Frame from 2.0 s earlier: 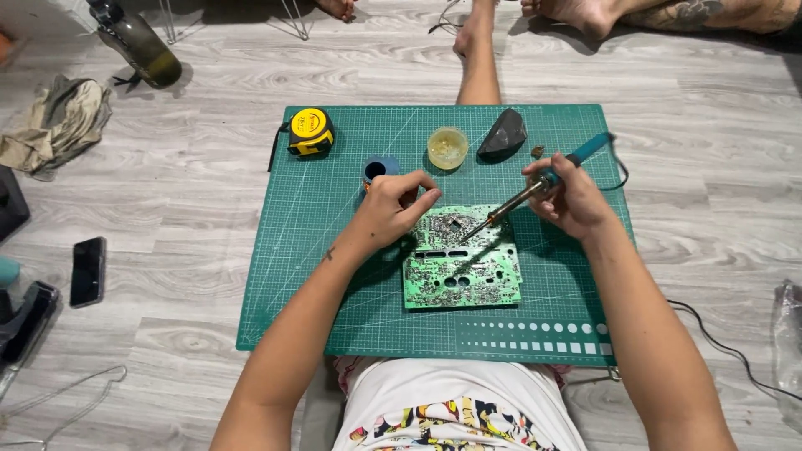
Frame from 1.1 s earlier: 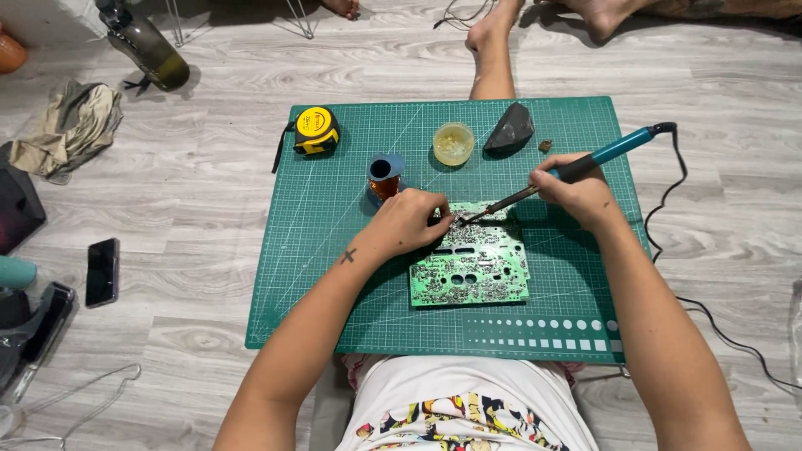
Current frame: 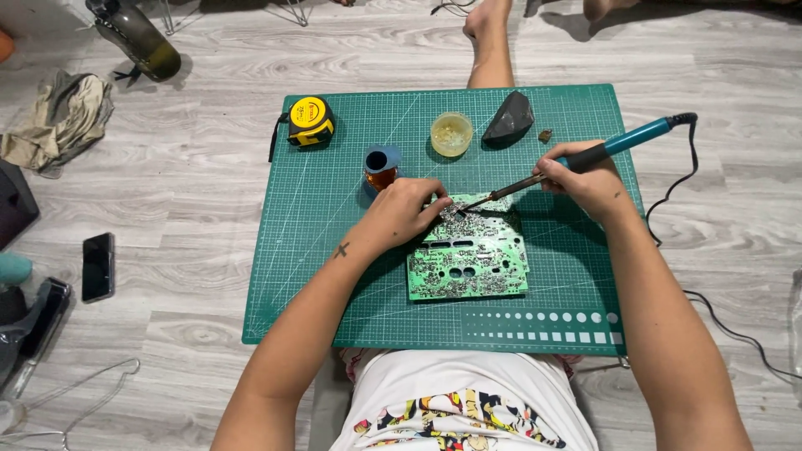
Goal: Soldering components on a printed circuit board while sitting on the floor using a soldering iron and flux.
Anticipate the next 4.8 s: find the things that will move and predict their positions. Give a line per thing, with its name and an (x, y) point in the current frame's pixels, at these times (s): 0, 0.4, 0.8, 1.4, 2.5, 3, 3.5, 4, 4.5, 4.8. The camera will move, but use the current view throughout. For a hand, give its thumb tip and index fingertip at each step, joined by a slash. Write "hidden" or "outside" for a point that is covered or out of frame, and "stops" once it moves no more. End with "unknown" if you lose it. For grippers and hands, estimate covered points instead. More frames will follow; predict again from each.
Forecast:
left hand: (441, 197)/(440, 203) (449, 204)/(442, 210) (446, 206)/(436, 209) (446, 211)/(438, 211) stops

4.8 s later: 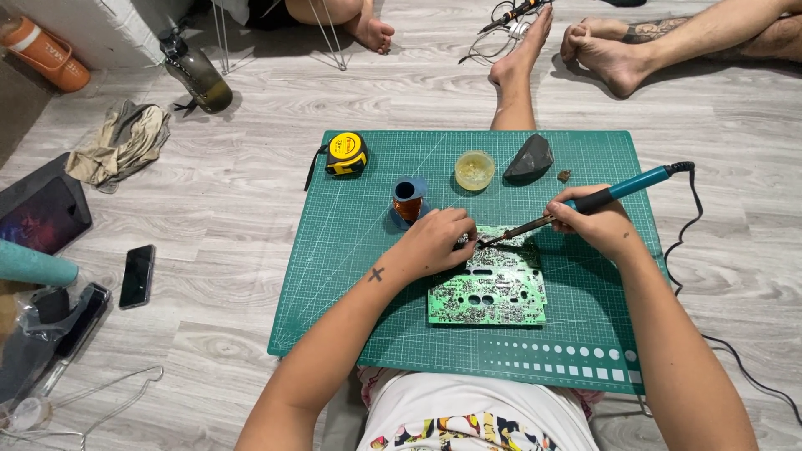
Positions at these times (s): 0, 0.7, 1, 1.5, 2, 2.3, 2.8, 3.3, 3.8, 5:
left hand: (471, 242)/(466, 240) (473, 241)/(467, 239) (474, 243)/(468, 240) (473, 242)/(466, 240) (475, 244)/(466, 244) (478, 245)/(469, 245) (484, 250)/(475, 251) (483, 256)/(474, 256) (481, 252)/(471, 251) (475, 254)/(471, 254)
right hand: (550, 205)/(547, 213) (549, 203)/(547, 212) (550, 205)/(549, 214) (550, 205)/(548, 215) (551, 205)/(549, 210) (557, 204)/(553, 211) (559, 203)/(558, 214) (565, 204)/(562, 216) stops

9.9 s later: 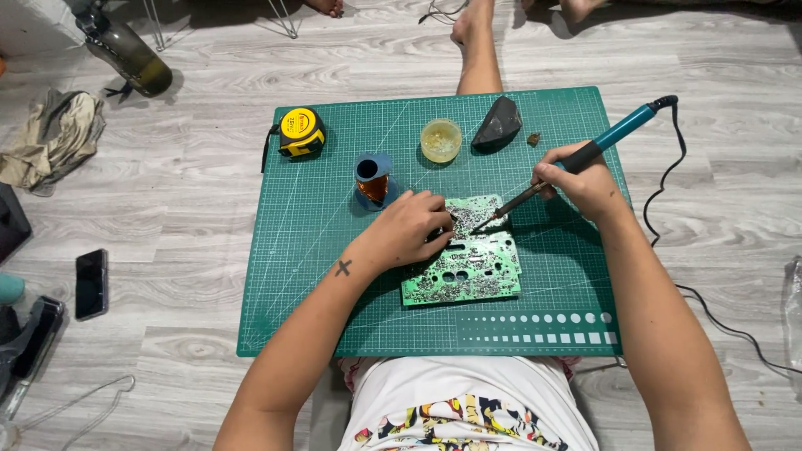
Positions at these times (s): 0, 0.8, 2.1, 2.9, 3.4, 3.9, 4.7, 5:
teal soldering iron: (561, 169) (559, 169) (558, 173) (556, 171) (558, 170) (562, 162) (497, 173) (497, 173)
left hand: (449, 232)/(443, 232) (445, 238)/(440, 231) (450, 243)/(441, 237) (444, 238)/(440, 232) (446, 236)/(441, 231) (446, 223)/(441, 218) (445, 197)/(445, 196) (449, 207)/(452, 205)
right hand: (535, 164)/(537, 182) (534, 166)/(537, 185) (537, 171)/(534, 184) (537, 171)/(533, 183) (536, 169)/(534, 178) (544, 155)/(545, 163) (496, 179)/(500, 181) (469, 205)/(466, 200)

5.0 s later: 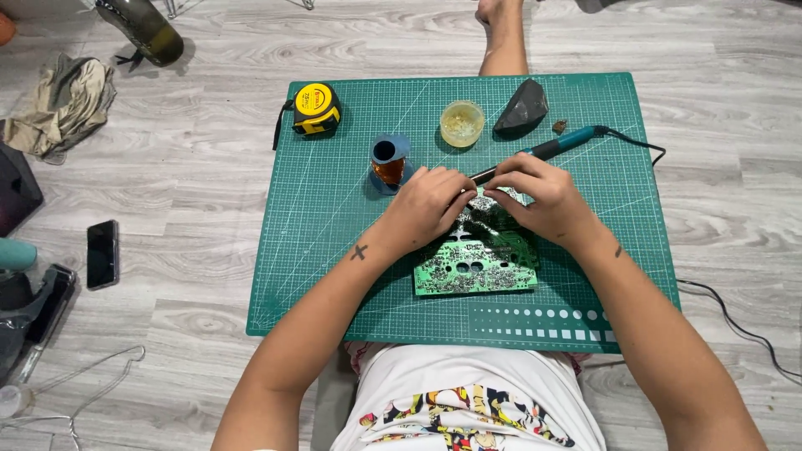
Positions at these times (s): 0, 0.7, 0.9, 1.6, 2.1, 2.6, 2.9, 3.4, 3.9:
teal soldering iron: (526, 157) (526, 157) (526, 157) (561, 132) (600, 136) (589, 159) (582, 161) (593, 162) (594, 164)
left hand: (471, 190)/(474, 188) (471, 187)/(473, 187) (467, 187)/(471, 188) (463, 202)/(466, 202) (464, 212)/(463, 210) (460, 211)/(459, 206) (462, 211)/(462, 205) stops
right hand: (492, 189)/(490, 184) (492, 184)/(492, 186) (504, 173)/(505, 165) (579, 130)/(590, 110) (619, 101)/(621, 108) (593, 136)/(589, 148) (590, 132)/(560, 147) (565, 167)/(564, 164) (566, 167)/(564, 167)

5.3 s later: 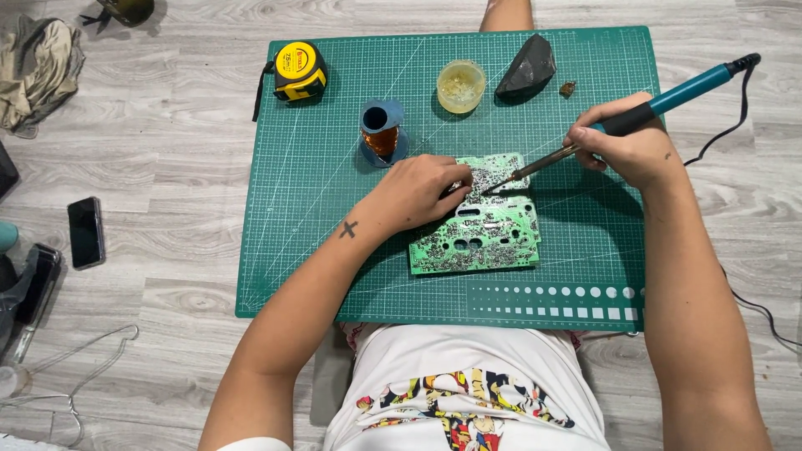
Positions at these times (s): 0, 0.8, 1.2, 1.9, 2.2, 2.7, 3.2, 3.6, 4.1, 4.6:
teal soldering iron: (603, 133) (602, 131) (601, 133) (598, 134) (598, 133) (594, 134) (587, 134) (589, 151) (599, 139) (599, 136)
left hand: (465, 187)/(460, 184) (461, 185)/(461, 179) (460, 185)/(460, 180) (459, 187)/(458, 181) (457, 184)/(458, 180) (452, 183)/(450, 179) (446, 177)/(441, 174) (448, 174)/(443, 171) (450, 188)/(451, 185) (437, 196)/(440, 194)
right hand: (570, 136)/(568, 135) (569, 136)/(567, 135) (570, 136)/(568, 135) (568, 138)/(564, 136) (567, 140)/(563, 138) (564, 140)/(562, 139) (554, 134)/(551, 133) (545, 154)/(545, 150) (564, 145)/(561, 140) (563, 140)/(562, 137)

